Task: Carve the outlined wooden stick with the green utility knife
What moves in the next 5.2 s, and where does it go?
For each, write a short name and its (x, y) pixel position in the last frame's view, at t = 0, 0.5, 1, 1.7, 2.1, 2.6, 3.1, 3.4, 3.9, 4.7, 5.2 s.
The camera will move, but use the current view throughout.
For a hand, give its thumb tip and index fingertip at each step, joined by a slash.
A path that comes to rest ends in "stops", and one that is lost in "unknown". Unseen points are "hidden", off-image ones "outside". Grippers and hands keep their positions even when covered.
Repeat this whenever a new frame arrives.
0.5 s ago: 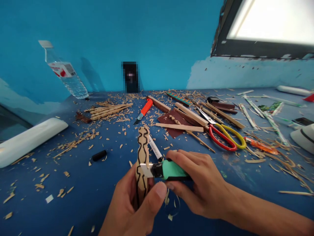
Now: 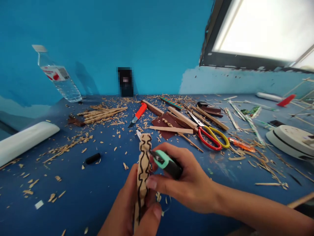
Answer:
outlined wooden stick: (144, 162) (152, 160) (131, 175) (139, 167) (140, 168) (138, 167) (133, 170) (129, 171) (134, 169) (137, 165) (131, 177)
green utility knife: (166, 163) (167, 173) (165, 164) (161, 180) (162, 182) (159, 176) (157, 171) (163, 176) (162, 176) (160, 173) (150, 168)
right hand: (147, 188)/(153, 170) (166, 178)/(170, 176) (168, 166)/(166, 163) (168, 182)/(166, 179) (171, 187)/(167, 181) (167, 177)/(161, 169) (166, 171)/(161, 167) (169, 180)/(169, 176) (168, 180)/(166, 175) (168, 178)/(164, 170) (162, 169)/(157, 164)

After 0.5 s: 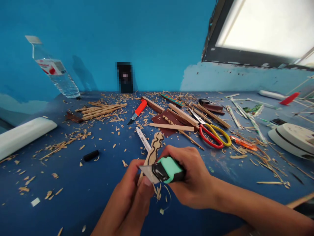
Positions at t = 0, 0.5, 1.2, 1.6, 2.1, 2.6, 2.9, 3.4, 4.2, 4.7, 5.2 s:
outlined wooden stick: (152, 157) (130, 172) (139, 165) (139, 165) (137, 165) (131, 167) (128, 169) (133, 167) (136, 163) (130, 175) (127, 172)
green utility knife: (168, 170) (165, 161) (161, 177) (162, 180) (159, 173) (157, 168) (163, 174) (162, 174) (160, 171) (150, 165) (164, 159)
left hand: (149, 168)/(144, 178) (143, 172)/(137, 172) (161, 184)/(146, 174) (166, 188)/(146, 184) (155, 168)/(150, 180) unknown
right hand: (167, 176)/(170, 174) (168, 163)/(166, 160) (168, 179)/(167, 177) (171, 185)/(167, 179) (167, 175)/(161, 167) (166, 168)/(161, 165) (170, 178)/(169, 174) (168, 178)/(166, 173) (169, 175)/(164, 168) (162, 167)/(156, 161) (158, 166)/(163, 166)

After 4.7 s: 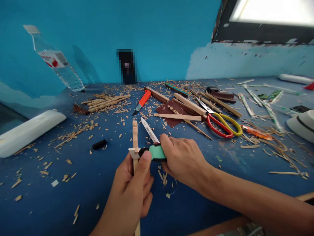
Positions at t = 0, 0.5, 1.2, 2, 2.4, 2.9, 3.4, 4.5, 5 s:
outlined wooden stick: (135, 161) (133, 157) (135, 150) (145, 151) (146, 150) (142, 147) (137, 150) (148, 157) (144, 159)
green utility knife: (156, 153) (169, 147) (179, 143) (170, 157) (168, 160) (163, 155) (165, 158) (188, 145) (174, 139)
left hand: (160, 150)/(145, 169) (153, 151)/(140, 153) (150, 149)/(145, 156) (168, 176)/(143, 145) (169, 168)/(155, 159) (160, 159)/(151, 171) (171, 168)/(149, 157) (175, 181)/(149, 149) (151, 153)/(146, 155)
right hand: (168, 154)/(162, 149) (164, 153)/(168, 153) (171, 152)/(179, 153) (173, 161)/(171, 156) (173, 166)/(171, 159) (172, 159)/(165, 149) (169, 158)/(164, 152) (169, 154)/(171, 149) (166, 153)/(168, 140)

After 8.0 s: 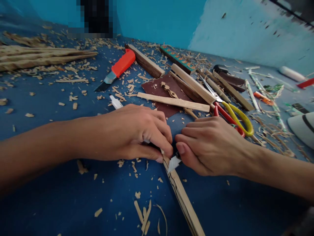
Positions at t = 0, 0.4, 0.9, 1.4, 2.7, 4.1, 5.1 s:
outlined wooden stick: (179, 191) (179, 190) (179, 193) (179, 191) (181, 192) (181, 201) hidden
green utility knife: (178, 158) (178, 159) (174, 160) (179, 161) (202, 174) (206, 159) (202, 144)
right hand: (175, 145)/(189, 154) (174, 147)/(191, 157) (176, 149)/(199, 159) (180, 146)/(198, 153) (197, 167)/(192, 170) (215, 165)/(198, 159) (293, 222)/(283, 212)

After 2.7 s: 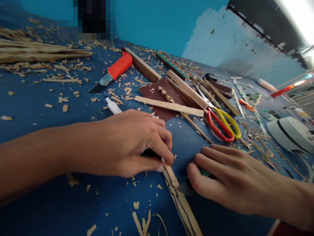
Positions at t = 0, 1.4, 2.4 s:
outlined wooden stick: (180, 199) (181, 209) hidden
green utility knife: (197, 178) (201, 163) (198, 148)
right hand: (195, 171)/(191, 175) (213, 169)/(197, 163) (288, 221)/(279, 212)

